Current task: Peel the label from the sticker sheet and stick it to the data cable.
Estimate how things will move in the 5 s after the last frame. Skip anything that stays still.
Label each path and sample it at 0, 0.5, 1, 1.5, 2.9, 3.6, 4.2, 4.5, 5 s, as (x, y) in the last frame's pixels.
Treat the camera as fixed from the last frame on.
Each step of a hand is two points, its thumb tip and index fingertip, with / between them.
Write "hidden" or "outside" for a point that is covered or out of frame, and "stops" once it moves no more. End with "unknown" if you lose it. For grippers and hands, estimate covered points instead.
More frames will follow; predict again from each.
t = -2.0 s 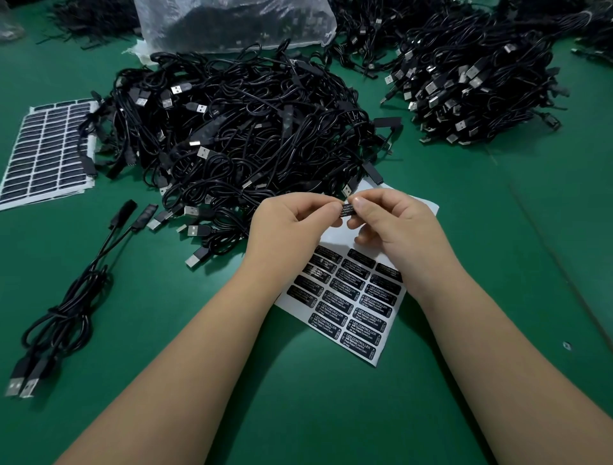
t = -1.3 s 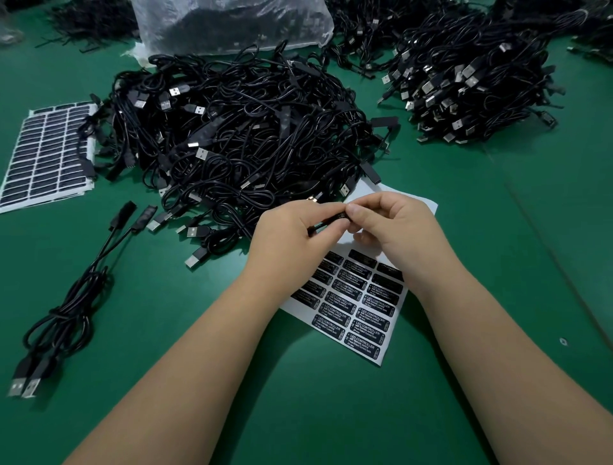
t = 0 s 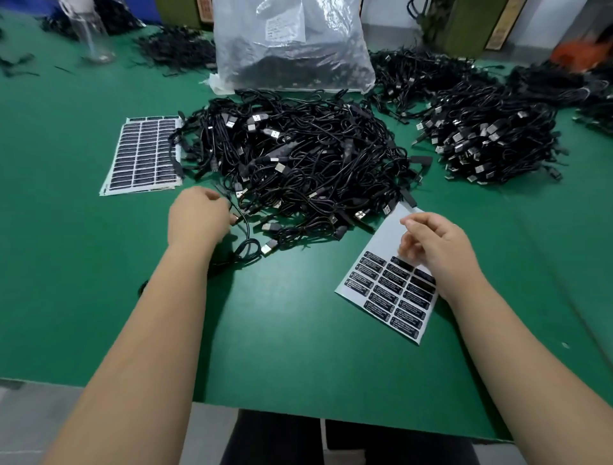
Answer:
white sticker sheet with black labels: (395, 276) (395, 276) (395, 276) (414, 263) (387, 263) (387, 262) (385, 293) (409, 292) (409, 292)
coiled black USB cable: (243, 251) (241, 244) (194, 229) (194, 258) (194, 258) (194, 258) (194, 258) (194, 258) (187, 269)
small black printed label: (401, 264) (401, 264) (401, 264) hidden (397, 237) (391, 244) (404, 252) (408, 231) (405, 232)
small black printed label: (424, 276) (424, 276) (424, 276) hidden hidden hidden (418, 296) (433, 296) (433, 296)
left hand: (217, 203)/(227, 200) (243, 240)/(244, 237) (198, 242)/(177, 227) (403, 229)/(390, 223) (376, 224)/(390, 231) (380, 220)/(391, 230) (387, 247)/(371, 257) (327, 209)/(308, 195) (223, 231)/(220, 226)
right hand: (405, 221)/(397, 224) (407, 224)/(398, 224) (409, 221)/(400, 220) (419, 212)/(413, 213) (398, 236)/(393, 230) (391, 244)/(389, 245) (407, 253)/(412, 252) (408, 226)/(403, 229) (409, 228)/(406, 229)

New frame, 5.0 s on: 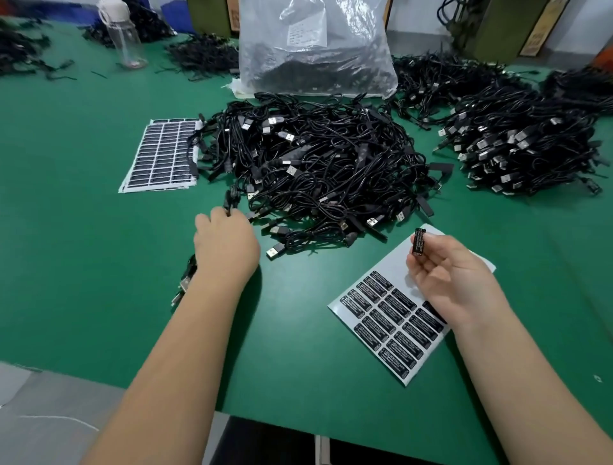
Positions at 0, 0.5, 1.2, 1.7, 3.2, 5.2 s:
coiled black USB cable: (192, 268) (235, 245) stops
coiled black USB cable: hidden hidden (410, 167) (391, 131) (419, 252) (404, 269)
coiled black USB cable: hidden hidden hidden (389, 166) (351, 288) (334, 156)
small black printed label: (419, 242) (425, 238) (438, 241) (436, 242) (503, 241) hidden
left hand: (231, 232)/(229, 227) (375, 225)/(380, 216) (425, 195)/(429, 187) (358, 20)/(385, 35) (375, 255)/(377, 254) (415, 286)/(421, 274)
right hand: (423, 238)/(420, 239) (425, 233)/(434, 243) (438, 236)/(424, 238) (437, 236)/(422, 238) (505, 238)/(499, 239) (431, 229)/(418, 230)

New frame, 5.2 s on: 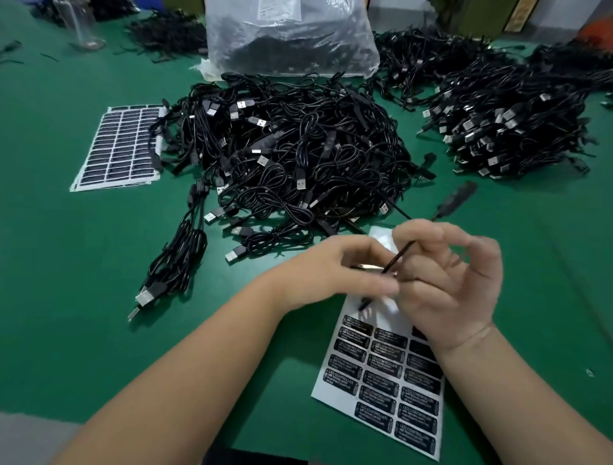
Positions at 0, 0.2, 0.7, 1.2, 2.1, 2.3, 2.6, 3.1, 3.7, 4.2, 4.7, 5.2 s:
coiled black USB cable: (385, 270) (383, 281) (295, 247) (332, 230) (324, 237) (320, 243) (318, 248) (323, 251) (286, 204) (288, 192) stops
small black printed label: hidden (441, 228) (384, 260) (425, 238) (398, 232) (380, 234) (357, 246) (345, 274) (381, 249) (395, 229) (380, 233) (365, 239)
left hand: (398, 290)/(405, 274) (360, 225)/(366, 245) (304, 167)/(322, 170) (344, 232)/(336, 239) (342, 232)/(352, 224) (342, 248)/(354, 229) (344, 258)/(352, 240) (321, 253)/(343, 244) (299, 208)/(290, 166) (358, 223)/(364, 239) (356, 222)/(369, 220) (354, 230)/(371, 224)
right hand: (414, 225)/(399, 227) (418, 229)/(398, 230) (390, 256)/(373, 252) (427, 236)/(410, 236) (392, 225)/(384, 225) (376, 228)/(381, 232) (357, 240)/(354, 245) (339, 267)/(340, 269) (378, 246)/(379, 245) (395, 229)/(394, 233) (386, 226)/(400, 219) (368, 232)/(392, 230)

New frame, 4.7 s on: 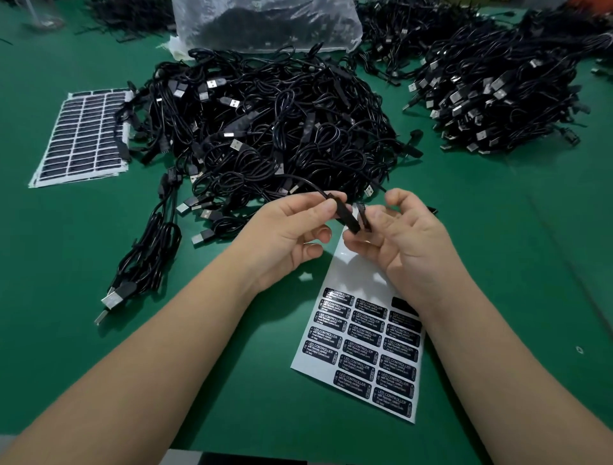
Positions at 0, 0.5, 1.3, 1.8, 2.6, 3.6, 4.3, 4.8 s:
coiled black USB cable: (261, 174) (264, 177) (263, 179) (264, 182) stops
small black printed label: (362, 217) (347, 224) (345, 232) (345, 234) (345, 236) (348, 233) (351, 227) (349, 227)
left hand: (336, 207)/(350, 203) (335, 215)/(353, 208) (335, 220)/(354, 216) (338, 230)/(355, 223) (339, 231)/(355, 225) (342, 231)/(356, 220) (339, 222)/(352, 213) (340, 221)/(352, 211)
right hand: (368, 209)/(383, 201) (351, 217)/(375, 213) (344, 222)/(370, 220) (345, 222)/(368, 220) (344, 223)/(367, 222) (347, 220)/(376, 220) (355, 215)/(366, 212) (353, 219)/(368, 209)

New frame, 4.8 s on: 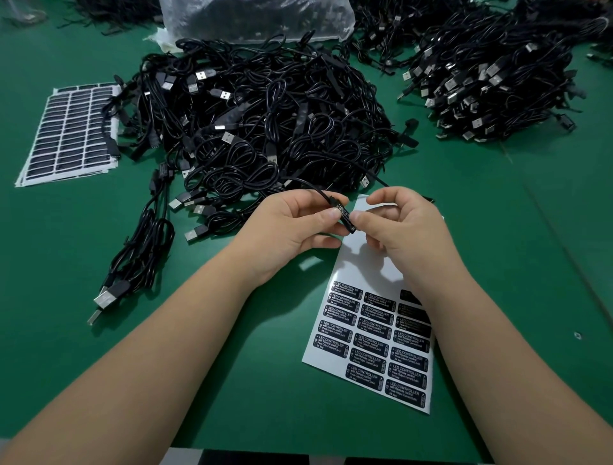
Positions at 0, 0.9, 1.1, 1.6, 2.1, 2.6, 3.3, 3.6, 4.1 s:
coiled black USB cable: (255, 177) (254, 174) (253, 174) (254, 175) (248, 180) (280, 197) (146, 94) (146, 226) (135, 241)
small black printed label: (345, 219) (345, 212) (342, 210) (341, 205) (343, 214) (356, 200) (224, 89) hidden hidden
left hand: (336, 213)/(348, 203) (332, 207)/(344, 198) (332, 206)/(344, 196) (336, 203)/(353, 202) (346, 217)/(348, 207) (335, 210)/(307, 244) (210, 98)/(202, 137) (150, 192)/(139, 195) (126, 185)/(130, 188)
right hand: (349, 210)/(364, 200) (359, 200)/(352, 211) (346, 205)/(345, 223) (340, 213)/(335, 232) (345, 213)/(342, 236) (362, 196)/(364, 219) (375, 192)/(368, 210) (370, 197)/(365, 211) (363, 197)/(358, 211)

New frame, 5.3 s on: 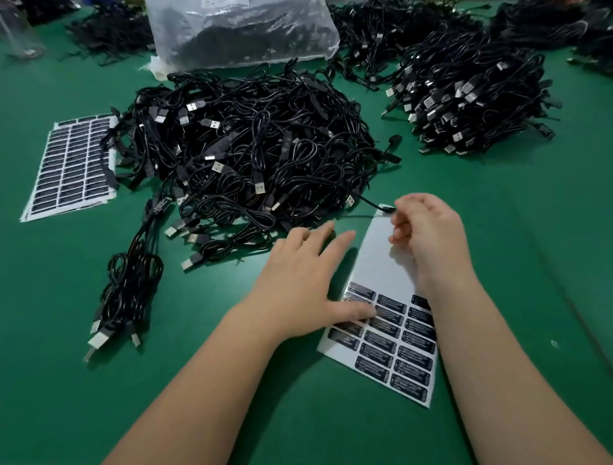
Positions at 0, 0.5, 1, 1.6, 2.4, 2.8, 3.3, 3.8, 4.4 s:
white sticker sheet with black labels: (385, 309) (389, 302) (336, 253) (299, 226) (299, 234) (301, 232) (304, 230) (339, 304) (338, 299)
small black printed label: (420, 302) (415, 292) (376, 252) (330, 209) (335, 217) (336, 218) (337, 220) (400, 189) (365, 203)
left hand: (375, 305)/(352, 225) (368, 274)/(342, 189) (329, 225)/(336, 202) (287, 212)/(311, 192) (279, 222)/(313, 199) (280, 222)/(315, 197) (294, 216)/(322, 197) (340, 281)/(347, 250) (331, 264)/(350, 232)
right hand: (396, 204)/(391, 205) (417, 190)/(415, 192) (366, 201)/(375, 182) (345, 217)/(339, 196) (351, 220)/(347, 200) (347, 220)/(346, 206) (352, 222)/(347, 219) (409, 202)/(410, 192) (364, 219)/(367, 207)

